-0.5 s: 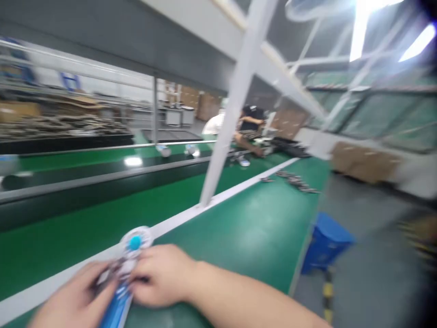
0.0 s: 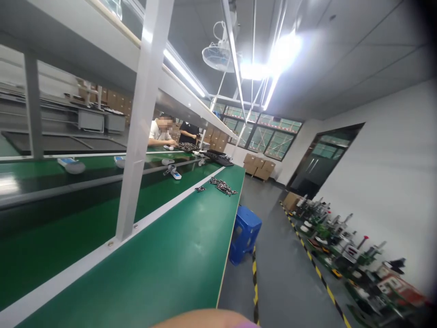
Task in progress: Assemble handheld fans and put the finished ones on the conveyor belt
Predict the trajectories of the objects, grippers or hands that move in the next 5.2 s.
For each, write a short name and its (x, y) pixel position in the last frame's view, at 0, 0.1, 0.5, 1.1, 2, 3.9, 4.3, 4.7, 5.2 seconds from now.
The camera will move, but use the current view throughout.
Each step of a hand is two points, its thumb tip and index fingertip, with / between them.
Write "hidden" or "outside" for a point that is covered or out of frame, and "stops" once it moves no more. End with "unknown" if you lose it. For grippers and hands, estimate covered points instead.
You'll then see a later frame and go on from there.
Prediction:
white handheld fan with blue battery: (173, 171) (173, 171) (173, 171) (173, 171) (173, 171) (173, 171) (157, 183) (123, 206) outside

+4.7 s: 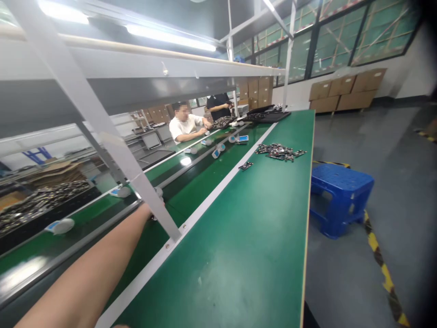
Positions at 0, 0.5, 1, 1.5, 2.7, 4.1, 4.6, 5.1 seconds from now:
white handheld fan with blue battery: (126, 255) outside outside outside outside hidden hidden hidden
white handheld fan with blue battery: (218, 150) (218, 150) (218, 150) (218, 150) (218, 150) (218, 150) (218, 150) (149, 217)

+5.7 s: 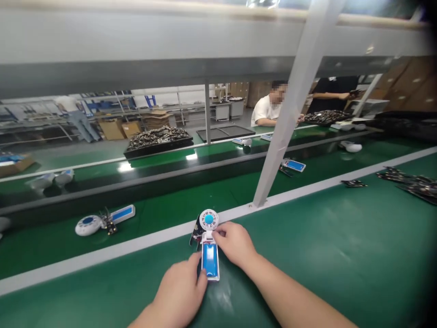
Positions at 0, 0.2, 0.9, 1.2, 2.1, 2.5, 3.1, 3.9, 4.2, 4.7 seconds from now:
white handheld fan with blue battery: (210, 245) (207, 245) (214, 234) (213, 231) (219, 228) (218, 229) (218, 231) stops
left hand: (202, 266)/(204, 259) (192, 256)/(196, 243) (207, 247)/(202, 236) (201, 238)/(204, 235) (202, 252)/(210, 235) (202, 252)/(210, 235) (202, 253)/(211, 234) (202, 252)/(211, 236) (202, 253)/(211, 236) (201, 252)/(213, 233)
right hand: (215, 232)/(214, 235) (214, 233)/(210, 234) (214, 238)/(212, 240) (211, 241)/(211, 243) (213, 239)/(211, 246) (214, 240)/(211, 246) (215, 241)/(213, 248) (215, 241)/(213, 250) stops

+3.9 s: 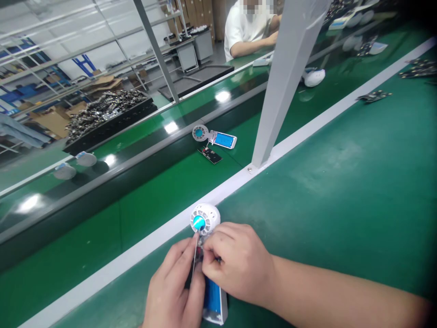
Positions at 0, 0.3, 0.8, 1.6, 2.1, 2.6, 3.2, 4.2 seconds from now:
white handheld fan with blue battery: (210, 262) (210, 263) (206, 265) (68, 209) outside stops
white handheld fan with blue battery: (215, 138) (215, 138) (215, 138) (215, 138) (152, 170) (152, 169) (178, 250) (192, 266)
left hand: (198, 266)/(204, 239) (198, 266)/(205, 238) (196, 267)/(206, 237) (117, 197)/(107, 189) (159, 178)/(156, 177) (165, 177)/(153, 161) (184, 244)/(193, 220) (200, 246)/(205, 223)
right hand: (212, 246)/(212, 258) (212, 244)/(213, 258) (207, 247)/(211, 260) (207, 245)/(200, 250) (211, 240)/(204, 244) unknown

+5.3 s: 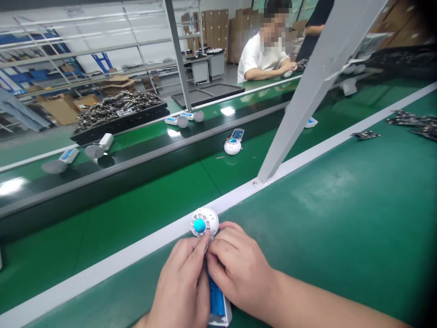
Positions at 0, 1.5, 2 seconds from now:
white handheld fan with blue battery: (211, 264) (94, 197) (94, 197)
white handheld fan with blue battery: (234, 142) (199, 224) (199, 267)
left hand: (203, 262)/(216, 230) (181, 218)/(178, 199) (177, 247)/(175, 241)
right hand: (212, 253)/(207, 261) (232, 222)/(223, 220) (214, 231)/(222, 222)

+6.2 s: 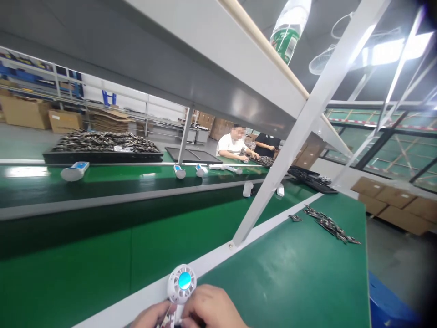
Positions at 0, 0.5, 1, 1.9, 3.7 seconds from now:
white handheld fan with blue battery: (180, 296) (175, 316) outside outside hidden
right hand: outside/(181, 325) outside outside outside unknown

